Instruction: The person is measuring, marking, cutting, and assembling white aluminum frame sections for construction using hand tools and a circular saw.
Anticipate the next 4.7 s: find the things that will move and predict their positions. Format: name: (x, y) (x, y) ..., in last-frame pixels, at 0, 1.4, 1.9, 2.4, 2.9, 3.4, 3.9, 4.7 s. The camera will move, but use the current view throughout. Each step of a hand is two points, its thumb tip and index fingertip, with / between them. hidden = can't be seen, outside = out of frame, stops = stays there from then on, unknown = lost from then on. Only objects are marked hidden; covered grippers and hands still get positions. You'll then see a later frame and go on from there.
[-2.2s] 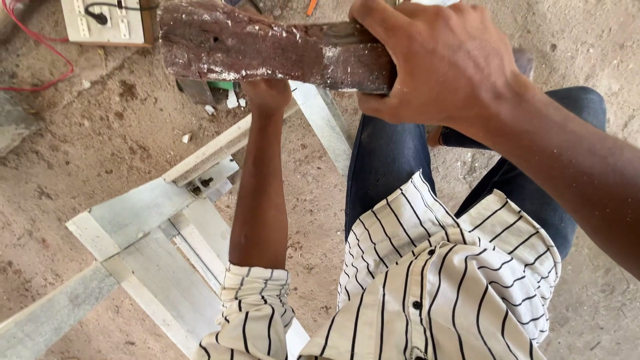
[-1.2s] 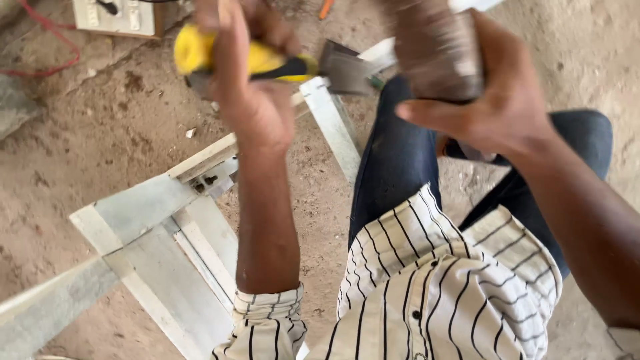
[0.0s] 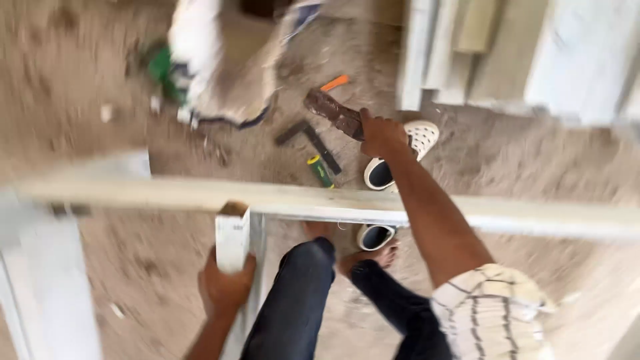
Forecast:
dark wooden mallet block: (345, 118) (176, 184) stops
long white frame section with marked end: (235, 285) outside outside (201, 344) (185, 353) (179, 355) (193, 315) (190, 306)
green circular saw: (165, 70) (165, 70) (165, 70) (165, 70) (165, 70) (165, 70) (119, 113) (130, 135)
left hand: (251, 251)/(229, 241) (286, 263)/(254, 240) (287, 266)/(257, 244) (259, 293)/(231, 258) (223, 296)/(206, 267) (219, 285)/(207, 267) (230, 268)/(218, 247) (230, 245)/(218, 228)
right hand: (371, 146)/(364, 110) (250, 189)/(243, 187) (273, 195)/(271, 193) (207, 187)/(214, 183) (80, 145)/(70, 171) (190, 15)/(204, 28) (181, 21)/(178, 29) (166, 31)/(167, 36)

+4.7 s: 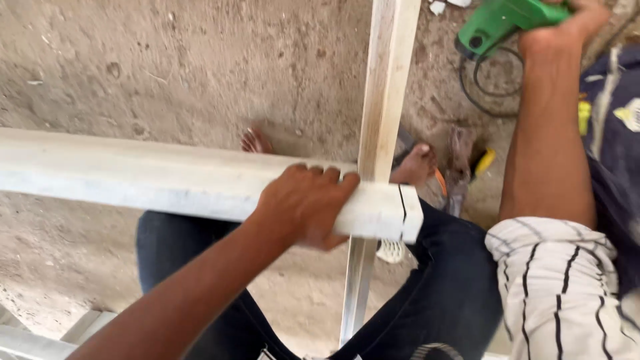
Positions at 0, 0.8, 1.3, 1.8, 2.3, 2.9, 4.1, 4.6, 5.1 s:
long white frame section with marked end: (205, 182) (222, 191) (210, 219) (222, 174) (222, 174) (222, 174) (222, 174) (222, 174) (221, 161)
green circular saw: (510, 15) (532, 322) outside outside outside (496, 359) (469, 348) (523, 322) (507, 259)
left hand: (346, 244)/(345, 187) (353, 227)/(353, 175) (376, 247)/(371, 158) (517, 338)/(447, 249) (500, 199)/(474, 231) (528, 259)/(465, 225) (501, 284)/(439, 227) (405, 184)/(384, 146) (357, 132)/(334, 120)
right hand: outside outside/(606, 306) outside/(626, 344) outside outside outside outside outside/(621, 312) (623, 238)/(579, 231)

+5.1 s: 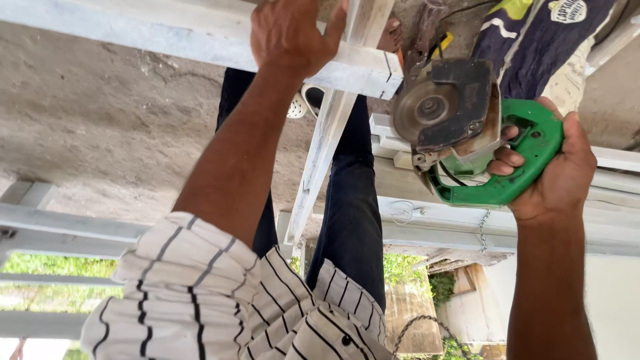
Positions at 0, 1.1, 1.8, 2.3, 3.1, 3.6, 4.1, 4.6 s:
long white frame section with marked end: (200, 32) (204, 25) (200, 26) (207, 28) (215, 26) (208, 27) (201, 22) (206, 21)
green circular saw: (472, 135) (469, 126) (465, 122) (465, 121) (464, 119) (460, 124) (456, 120) (454, 117)
left hand: (344, 10)/outside (344, 16)/(322, 4) (339, 19)/(320, 1) (343, 19)/(321, 4) (346, 17)/(324, 10) (344, 21)/(322, 4) (341, 18)/(319, 8) (342, 20)/(320, 13)
right hand: (578, 118)/(543, 112) (572, 109)/(537, 101) (564, 108)/(529, 99) (566, 109)/(531, 98) (559, 105)/(527, 92) (545, 118)/(516, 106) (541, 115)/(513, 104) (517, 107)/(517, 99)

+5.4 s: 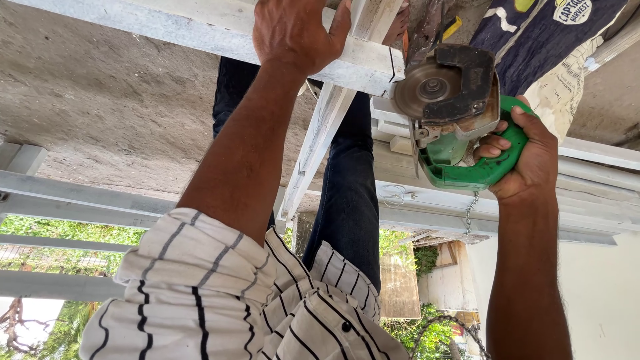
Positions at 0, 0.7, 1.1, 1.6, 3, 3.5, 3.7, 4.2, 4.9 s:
long white frame section with marked end: (210, 24) (209, 26) (209, 30) (207, 29) (185, 14) (187, 9) (184, 7) (190, 4) outside
green circular saw: (456, 117) (455, 113) (455, 110) (453, 108) (449, 103) (450, 98) (451, 92) (486, 88) (517, 69)
left hand: (348, 10)/outside (344, 12)/(326, 4) (344, 17)/(327, 7) (342, 19)/(326, 6) (340, 19)/(317, 15) (342, 14)/(318, 17) (346, 12)/(322, 12) outside (179, 24)/outside
right hand: (518, 110)/(519, 99) (513, 105)/(514, 96) (511, 103)/(515, 94) (509, 101)/(513, 90) (500, 98)/(505, 87) (498, 89)/(502, 80) (499, 84)/(505, 74) (539, 92)/(541, 91) (567, 90)/(569, 92)

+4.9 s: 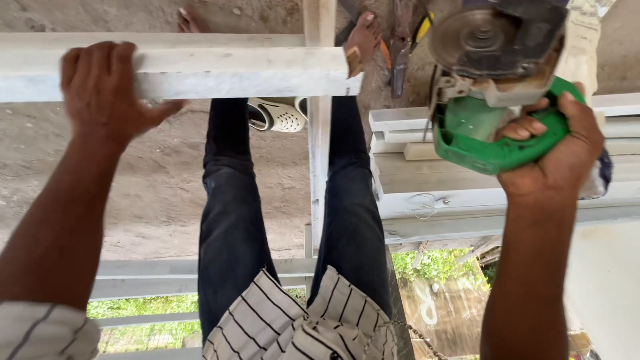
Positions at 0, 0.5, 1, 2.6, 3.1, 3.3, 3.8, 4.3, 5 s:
long white frame section with marked end: (180, 72) (148, 84) (154, 49) (339, 8) (177, 48) (160, 32) outside outside outside
green circular saw: (505, 85) (502, 89) (479, 96) hidden (476, 120) (447, 132) (407, 135) (411, 114) (419, 100)
left hand: (178, 110)/(130, 53) (202, 113)/(159, 74) (209, 82)/(170, 36) (230, 68)/(245, 21) (230, 79)/(250, 17) (209, 77)/(246, 24) (224, 50)/outside (366, 129)/(348, 135) (386, 105)/(360, 109)
right hand: (567, 96)/(570, 97) (572, 108)/(557, 119) (537, 115)/(540, 112) unknown

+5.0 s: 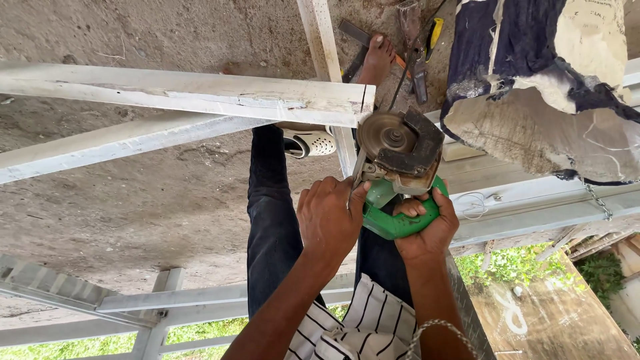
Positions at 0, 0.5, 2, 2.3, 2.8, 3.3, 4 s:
left hand: (368, 186)/(351, 182) (368, 185)/(353, 188) (368, 184)/(356, 194) (365, 195)/(355, 198) (370, 188)/(356, 207) stops
right hand: (438, 190)/(441, 181) (441, 189)/(443, 179) (440, 186)/(439, 183) (449, 191)/(451, 177) (459, 174)/(472, 158) (459, 176)/(474, 160) (461, 177)/(481, 159)

